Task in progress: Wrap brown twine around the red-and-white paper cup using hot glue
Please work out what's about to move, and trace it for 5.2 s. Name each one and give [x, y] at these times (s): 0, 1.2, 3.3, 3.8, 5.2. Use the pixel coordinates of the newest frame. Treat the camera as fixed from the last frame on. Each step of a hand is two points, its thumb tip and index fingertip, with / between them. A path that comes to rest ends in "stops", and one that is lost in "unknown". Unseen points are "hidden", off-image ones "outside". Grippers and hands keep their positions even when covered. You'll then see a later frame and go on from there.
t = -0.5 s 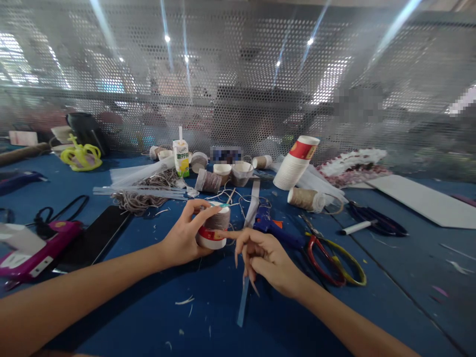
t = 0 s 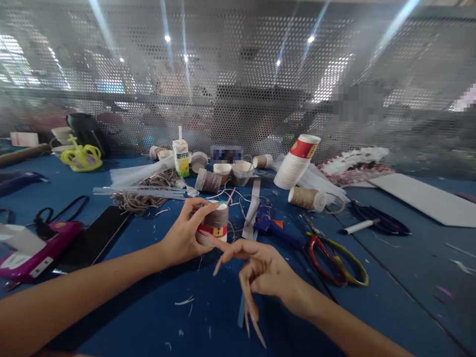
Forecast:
twine-wrapped red-and-white paper cup: [213, 224] [220, 229] [214, 217] [220, 230] [211, 210]
blue hot glue gun: [272, 225] [272, 225] [272, 225] [272, 225] [286, 197]
left hand: [211, 237]/[218, 206] [221, 249]/[217, 208] [214, 242]/[203, 197] [218, 257]/[212, 204] [212, 231]/[202, 194]
right hand: [253, 292]/[222, 265] [249, 262]/[257, 268] [234, 264]/[268, 185] [228, 247]/[234, 205] [268, 205]/[271, 216]

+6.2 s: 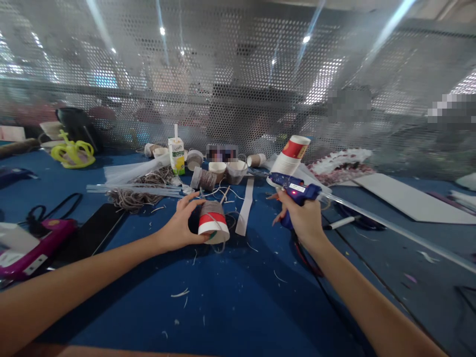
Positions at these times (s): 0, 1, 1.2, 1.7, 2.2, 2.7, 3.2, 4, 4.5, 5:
twine-wrapped red-and-white paper cup: [213, 221] [209, 212] [209, 212] [210, 216] [211, 216] [212, 214] [210, 212] [209, 211] [210, 209] [208, 206]
blue hot glue gun: [295, 188] [255, 219] [255, 219] [253, 223] [255, 222] [257, 221] [257, 223] [256, 223] [259, 222] [264, 219]
left hand: [207, 234]/[207, 202] [206, 230]/[203, 194] [209, 233]/[203, 193] [207, 237]/[204, 199] [208, 236]/[204, 199] [209, 234]/[205, 196] [206, 230]/[203, 195] [205, 227]/[204, 194] [204, 227]/[200, 195] [204, 226]/[197, 194]
right hand: [273, 188]/[279, 198] [239, 228]/[250, 241] [237, 230]/[247, 241] [236, 233]/[244, 241] [238, 234]/[247, 243] [238, 233]/[249, 242] [238, 231]/[243, 235] [241, 231]/[245, 235] [245, 232]/[247, 232] [250, 228]/[251, 228]

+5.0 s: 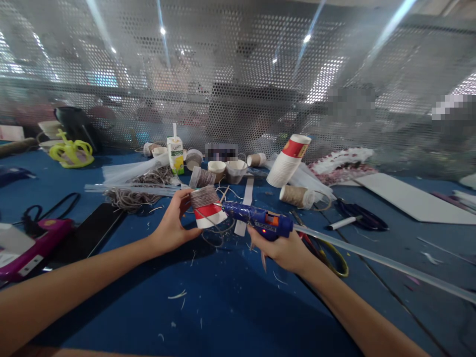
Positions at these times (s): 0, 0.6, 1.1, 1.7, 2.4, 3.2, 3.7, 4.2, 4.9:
blue hot glue gun: [263, 219] [264, 214] [252, 224] [257, 221] [261, 215] [264, 210] [264, 206] stops
right hand: [249, 228]/[250, 229] [252, 227]/[246, 230] [238, 231]/[240, 236] [246, 235]/[244, 240] [245, 228]/[245, 236] [256, 221]/[272, 210] [233, 257]/[219, 239] [238, 232]/[239, 226] [229, 246]/[229, 240]

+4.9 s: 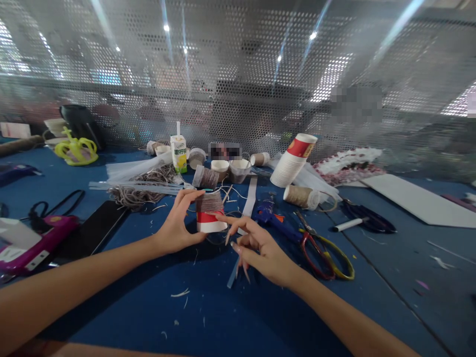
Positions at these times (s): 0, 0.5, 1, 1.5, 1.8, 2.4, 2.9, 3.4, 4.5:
twine-wrapped red-and-white paper cup: [210, 212] [214, 210] [213, 207] [213, 208] [214, 208] [214, 209] [216, 213] [218, 216] [223, 224]
left hand: [204, 229]/[207, 193] [206, 229]/[203, 194] [206, 226]/[200, 192] [207, 228]/[199, 193] [209, 229]/[200, 195] [209, 230]/[200, 196] [207, 234]/[204, 199] [206, 237]/[206, 199] [211, 243]/[216, 196]
right hand: [233, 246]/[233, 240] [250, 223]/[252, 223] [253, 230]/[252, 232] [253, 224]/[253, 227] [267, 219]/[265, 219] [257, 227]/[252, 232] [273, 209]/[278, 206] [260, 226]/[250, 237] [224, 249]/[241, 194]

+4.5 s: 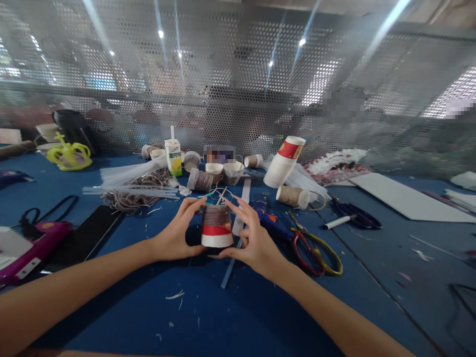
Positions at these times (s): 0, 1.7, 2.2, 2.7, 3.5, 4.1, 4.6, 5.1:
twine-wrapped red-and-white paper cup: [216, 225] [208, 212] [208, 213] [208, 210] [201, 207] stops
blue hot glue gun: [269, 221] [269, 221] [269, 221] [269, 221] [288, 191] [263, 213] [262, 213] [262, 216]
left hand: [205, 244]/[209, 197] [200, 231]/[201, 193] [200, 231]/[202, 194] [201, 229]/[199, 192] [201, 227]/[194, 190] [197, 235]/[196, 193] [199, 222]/[189, 193] [205, 230]/[194, 192]

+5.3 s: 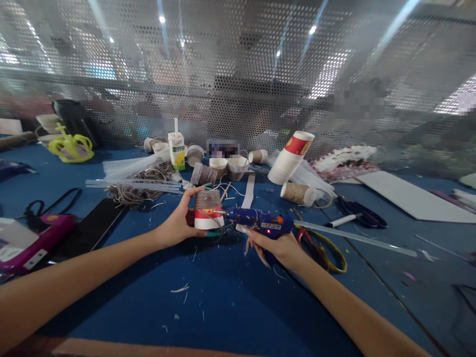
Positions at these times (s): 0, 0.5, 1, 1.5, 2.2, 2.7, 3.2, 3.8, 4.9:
blue hot glue gun: [264, 221] [253, 228] [254, 228] [255, 229] [263, 226] [268, 222] [265, 215] [256, 211] [256, 211]
right hand: [241, 227]/[253, 249] [238, 234]/[241, 238] unknown

